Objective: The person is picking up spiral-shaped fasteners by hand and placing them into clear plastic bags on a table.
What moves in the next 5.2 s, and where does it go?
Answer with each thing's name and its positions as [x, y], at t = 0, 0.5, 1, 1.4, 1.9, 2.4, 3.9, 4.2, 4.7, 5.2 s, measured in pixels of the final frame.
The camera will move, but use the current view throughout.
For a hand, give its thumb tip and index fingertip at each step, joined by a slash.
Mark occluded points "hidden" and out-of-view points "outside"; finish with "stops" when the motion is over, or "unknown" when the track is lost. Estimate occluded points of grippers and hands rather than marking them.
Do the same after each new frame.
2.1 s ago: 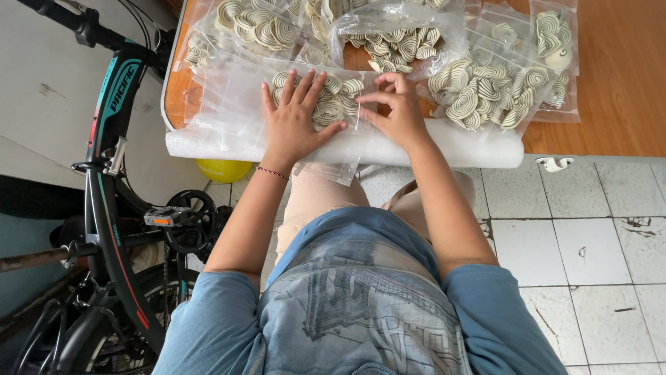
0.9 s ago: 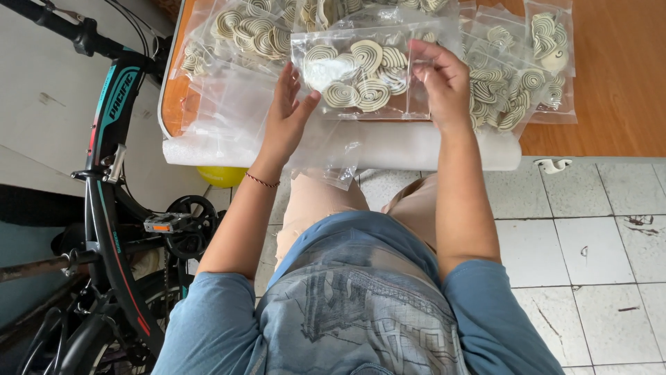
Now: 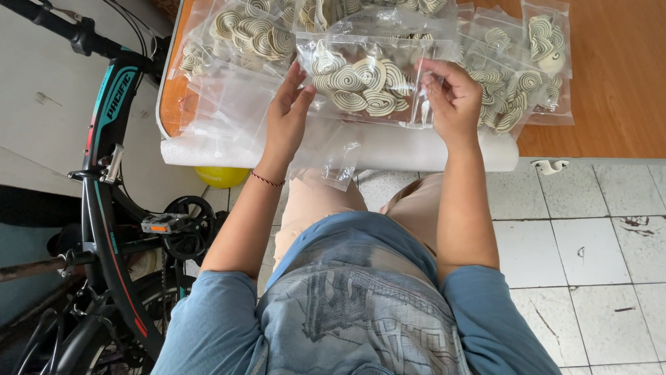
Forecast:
clear zip bag of spiral pieces: [366, 81] [367, 89] [370, 83] [381, 71] [374, 58] [383, 80] [335, 62] [344, 69] [369, 55] [381, 54]
left hand: [310, 88]/[296, 63] [301, 86]/[302, 89] [299, 91]/[296, 94] [290, 84]/[319, 96] [303, 78]/[307, 77] [371, 139]/[352, 69] [362, 118]/[330, 87] [277, 105]/[341, 106] [361, 63]/[365, 84] [357, 68]/[357, 77]
right hand: [424, 76]/[422, 63] [431, 82]/[426, 72] [445, 77]/[433, 67] [443, 52]/[443, 63] [432, 55]/[430, 77] [427, 61]/[431, 70] [396, 106]/[391, 105] [402, 89]/[396, 100] [373, 66]/[365, 72] [366, 73]/[364, 75]

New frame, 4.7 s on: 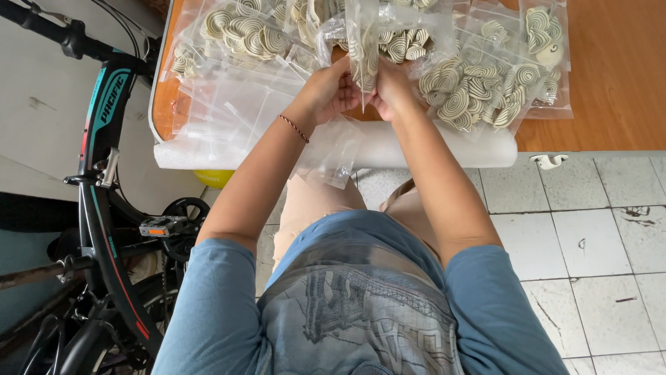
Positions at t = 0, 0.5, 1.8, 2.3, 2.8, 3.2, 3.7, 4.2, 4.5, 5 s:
clear zip bag of spiral pieces: [363, 50] [376, 48] [361, 58] [373, 60] [380, 59] [374, 61] [390, 67] [391, 69] [385, 74] [382, 74]
left hand: [354, 58]/[359, 79] [352, 63]/[351, 72] [366, 84]/[373, 83] [366, 94]/[369, 78] [370, 107]/[366, 72] [375, 108]/[356, 91] [384, 127]/[372, 95] [381, 121]/[370, 89] [371, 109]/[371, 84] [369, 107]/[366, 83]
right hand: [367, 61]/[359, 67] [360, 68]/[359, 70] [365, 118]/[390, 65] [359, 118]/[391, 72] [361, 116]/[382, 79] [364, 111]/[381, 85] [379, 109]/[388, 103] [374, 110]/[386, 92] [380, 112]/[396, 72] [376, 115]/[389, 80]

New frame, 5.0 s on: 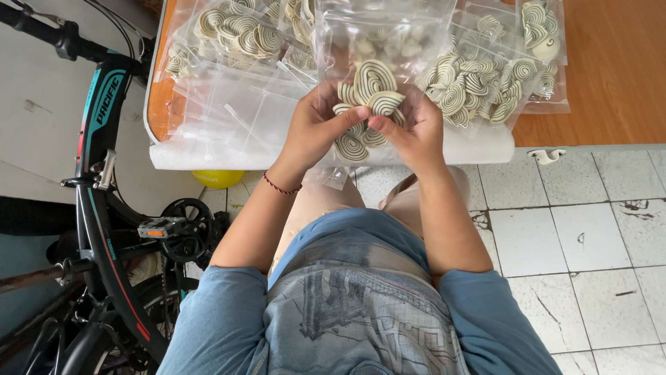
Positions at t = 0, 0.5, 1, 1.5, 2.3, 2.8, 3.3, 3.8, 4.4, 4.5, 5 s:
clear zip bag of spiral pieces: [377, 78] [327, 61] [321, 57] [318, 53] [301, 90] [296, 91] [298, 85] [300, 75] stops
striped spiral piece: hidden hidden hidden hidden [365, 64] [357, 65] [362, 62] [378, 57] [378, 68] [380, 67] [341, 75]
left hand: [365, 111]/[361, 87] [322, 78]/[317, 57] [322, 80]/[304, 61] [314, 78]/[296, 57] [288, 94]/[304, 91] [284, 101]/[299, 91] [286, 109]/[292, 83] [284, 97]/[269, 56] [284, 97]/[264, 55] [284, 96]/[263, 55] [295, 96]/[299, 60]
right hand: [372, 120]/[384, 84] [368, 133]/[372, 89] [381, 107]/[379, 107] [387, 104]/[393, 92] [367, 72]/[378, 63] [362, 78]/[369, 60] [376, 71]/[371, 62] [395, 62]/[389, 56] [393, 64]/[389, 62] [396, 64]/[391, 61] [356, 85]/[352, 70]

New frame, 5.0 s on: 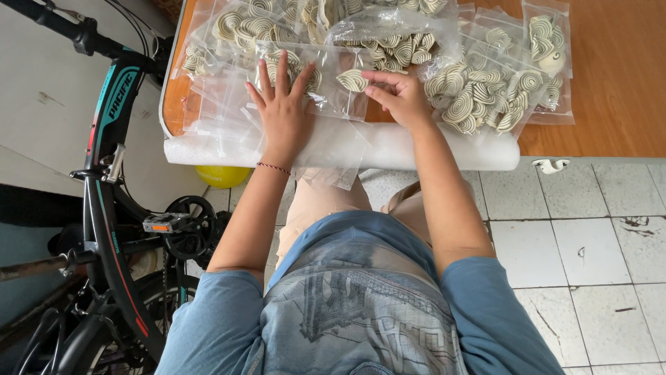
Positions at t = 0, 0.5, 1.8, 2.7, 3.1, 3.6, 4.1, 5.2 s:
clear zip bag of spiral pieces: [310, 79] [316, 82] [317, 84] [318, 85] [318, 82] [319, 79] [320, 80] [307, 27]
striped spiral piece: [353, 80] [332, 86] [329, 90] [330, 79] [328, 75] [328, 72] [328, 73] hidden
left hand: [306, 98]/[313, 63] [316, 101]/[320, 76] [326, 100]/[322, 78] [332, 102]/[325, 82] [330, 106]/[325, 79] [331, 106]/[326, 75] [333, 105]/[326, 75] [291, 65]/[285, 30]
right hand: [367, 90]/[363, 76] [350, 101]/[352, 94] [339, 104]/[346, 94] [345, 93]/[350, 90] [349, 93]/[344, 86] [349, 93]/[346, 80] [350, 93]/[341, 73] [390, 70]/[388, 72]

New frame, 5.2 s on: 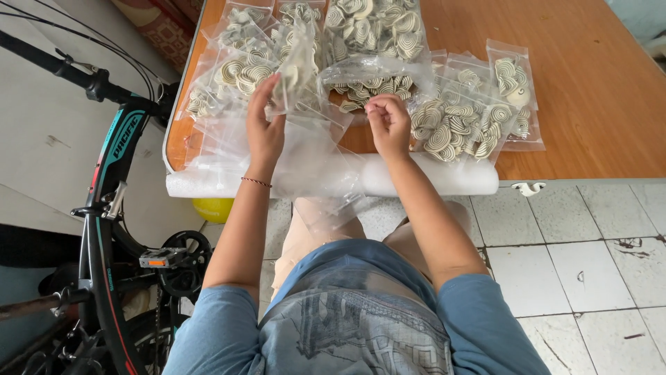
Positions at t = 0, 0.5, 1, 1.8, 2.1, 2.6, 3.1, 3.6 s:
clear zip bag of spiral pieces: [297, 73] [256, 66] [253, 70] [184, 81] [215, 76] [200, 70] [302, 77] [291, 86]
empty clear zip bag: [331, 198] [335, 202] [315, 171] [296, 144] [289, 148] [289, 149] [291, 153] [298, 151]
left hand: [284, 104]/[278, 76] [260, 83]/[251, 63] [255, 82]/[246, 62] [201, 101]/[177, 81] [219, 93]/[202, 75] [207, 83]/[188, 60] [294, 77]/[295, 66] [278, 84]/[288, 79]
right hand: [371, 106]/[369, 108] [337, 142]/[342, 136] [320, 166]/[333, 155] [324, 120]/[320, 120] [301, 139]/[304, 133] [295, 181]/[280, 141] [297, 170]/[291, 126] [345, 127]/[343, 128]

